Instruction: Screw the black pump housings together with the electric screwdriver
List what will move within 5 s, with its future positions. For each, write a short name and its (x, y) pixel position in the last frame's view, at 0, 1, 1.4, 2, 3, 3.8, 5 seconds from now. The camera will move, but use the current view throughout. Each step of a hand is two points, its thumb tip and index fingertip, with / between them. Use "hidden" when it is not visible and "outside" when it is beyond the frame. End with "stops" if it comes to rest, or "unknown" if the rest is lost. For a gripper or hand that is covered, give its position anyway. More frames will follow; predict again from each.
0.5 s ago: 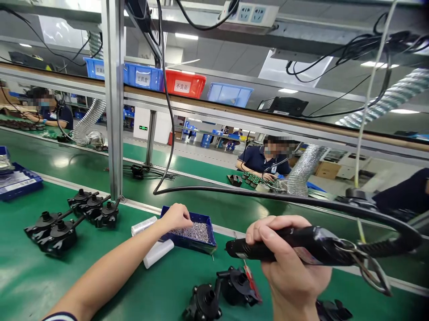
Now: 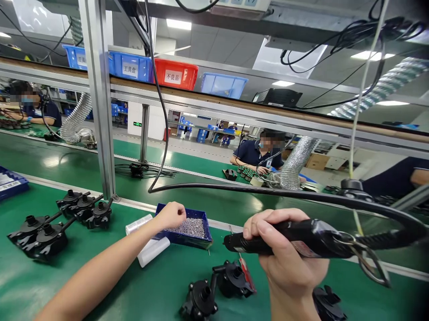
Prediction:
black electric screwdriver: (287, 239) (281, 246) (278, 248) (251, 240) (216, 233) (221, 252) (218, 243)
black pump housing: (200, 300) (200, 300) (200, 300) (201, 295) (199, 280) (193, 282) (193, 287)
left hand: (184, 220)/(185, 223) (179, 296)/(182, 296) (192, 302)/(187, 295) (200, 301)/(194, 291) (195, 283)/(190, 274) unknown
right hand: (259, 220)/(270, 223) (255, 234)/(262, 235) (254, 237)/(261, 237) (237, 228)/(242, 230) (202, 225)/(207, 223) (204, 244)/(205, 241) (205, 225)/(211, 227)

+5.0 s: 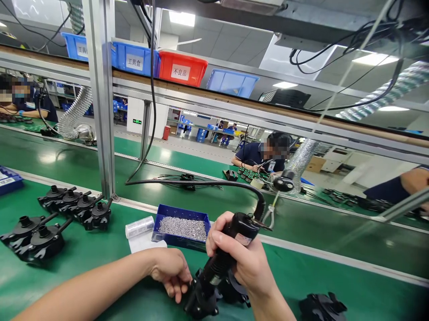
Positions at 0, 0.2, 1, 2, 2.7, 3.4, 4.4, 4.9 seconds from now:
black electric screwdriver: (227, 251) (225, 253) (221, 245) (215, 241) stops
black pump housing: (200, 300) (201, 300) (200, 290) (198, 288) (199, 286) (201, 287) (200, 287) (218, 276)
left hand: (188, 288)/(188, 287) (196, 299)/(191, 295) (199, 301)/(191, 293) (197, 297)/(188, 289) (196, 296)/(186, 288) (199, 299)/(188, 289) (200, 300)/(186, 290) (191, 281)/(185, 267)
right hand: (213, 232)/(218, 233) (210, 236)/(214, 235) (207, 235)/(211, 233) (235, 235)/(209, 217) (214, 228)/(208, 227) (211, 227)/(208, 227) (210, 225)/(206, 226) (210, 232)/(204, 222)

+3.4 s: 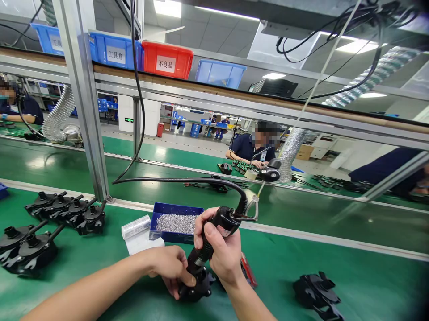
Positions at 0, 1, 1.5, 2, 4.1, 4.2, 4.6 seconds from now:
black electric screwdriver: (212, 237) (212, 236) (210, 235) (211, 236) (232, 237) (235, 233) (218, 229)
black pump housing: (196, 284) (196, 284) (203, 268) (202, 272) hidden (197, 269) (201, 273)
left hand: (198, 294)/(188, 284) (200, 294)/(186, 286) (190, 276)/(183, 263) (191, 276)/(186, 264) unknown
right hand: (205, 223)/(202, 223) (204, 220)/(200, 222) (204, 228)/(199, 218) (203, 223)/(200, 215) (227, 219)/(221, 217) (227, 219)/(222, 216) (214, 212)/(210, 208)

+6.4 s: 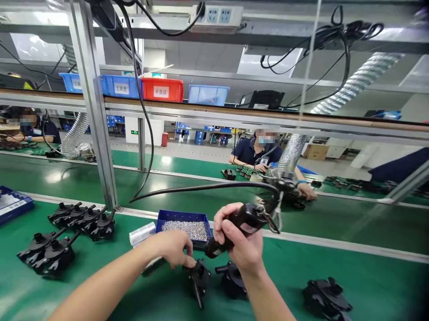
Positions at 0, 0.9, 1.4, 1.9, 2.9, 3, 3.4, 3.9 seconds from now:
black electric screwdriver: (235, 229) (224, 229) (225, 234) (224, 235) (215, 237) (215, 238) (214, 238) (215, 232)
black pump housing: (198, 278) (191, 276) (191, 276) (191, 276) (191, 279) (191, 279) (187, 276) (187, 274)
left hand: (192, 260)/(190, 255) (189, 240)/(192, 241) (189, 230)/(189, 231) (187, 223)/(189, 227) (191, 271)/(192, 271) unknown
right hand: (220, 220)/(222, 216) (213, 220)/(215, 217) (214, 223)/(216, 220) (214, 225)/(217, 223) (206, 230)/(208, 227) (207, 230)/(209, 227) (206, 230)/(208, 226) (205, 224)/(208, 221)

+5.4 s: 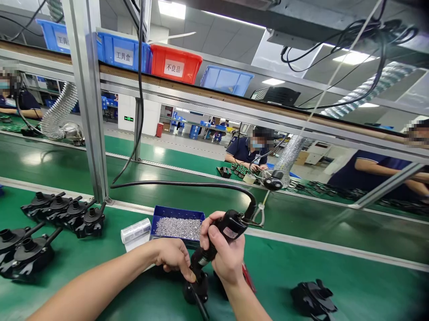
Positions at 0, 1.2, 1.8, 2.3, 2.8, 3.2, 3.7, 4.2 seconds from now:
black electric screwdriver: (218, 239) (217, 242) (226, 229) (226, 233) (218, 238) stops
black pump housing: (196, 288) (192, 285) (192, 285) (192, 285) (192, 285) (192, 285) (199, 292) (209, 290)
left hand: (199, 292)/(187, 272) (179, 230)/(183, 230) (180, 235)/(183, 235) (179, 230)/(181, 232) (172, 271)/(174, 272) (185, 274)/(180, 270) (193, 294)/(180, 270) (202, 291)/(182, 267)
right hand: (209, 224)/(210, 219) (199, 225)/(201, 226) (208, 217)/(212, 219) (209, 221)/(211, 221) (204, 224)/(207, 223) stops

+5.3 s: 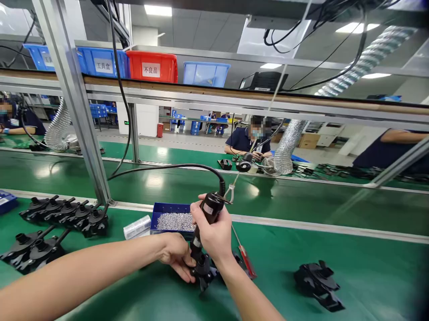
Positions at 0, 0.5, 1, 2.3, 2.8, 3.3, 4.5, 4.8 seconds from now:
black electric screwdriver: (205, 222) (209, 225) (213, 225) (198, 230) (223, 224) (214, 226) (214, 234) (214, 237)
black pump housing: (203, 271) (208, 274) (209, 274) (183, 270) (183, 262) (184, 261) (187, 259) (188, 257)
left hand: (198, 271)/(192, 264) (197, 273)/(191, 265) (202, 274)/(197, 246) (202, 292)/(202, 245) (193, 288)/(193, 233) stops
right hand: (192, 202)/(198, 200) (194, 211)/(199, 204) (199, 211)/(203, 206) (183, 222)/(188, 222) (212, 211)/(218, 209) (198, 217)/(205, 218) (199, 234)/(205, 229) (197, 245)/(204, 237)

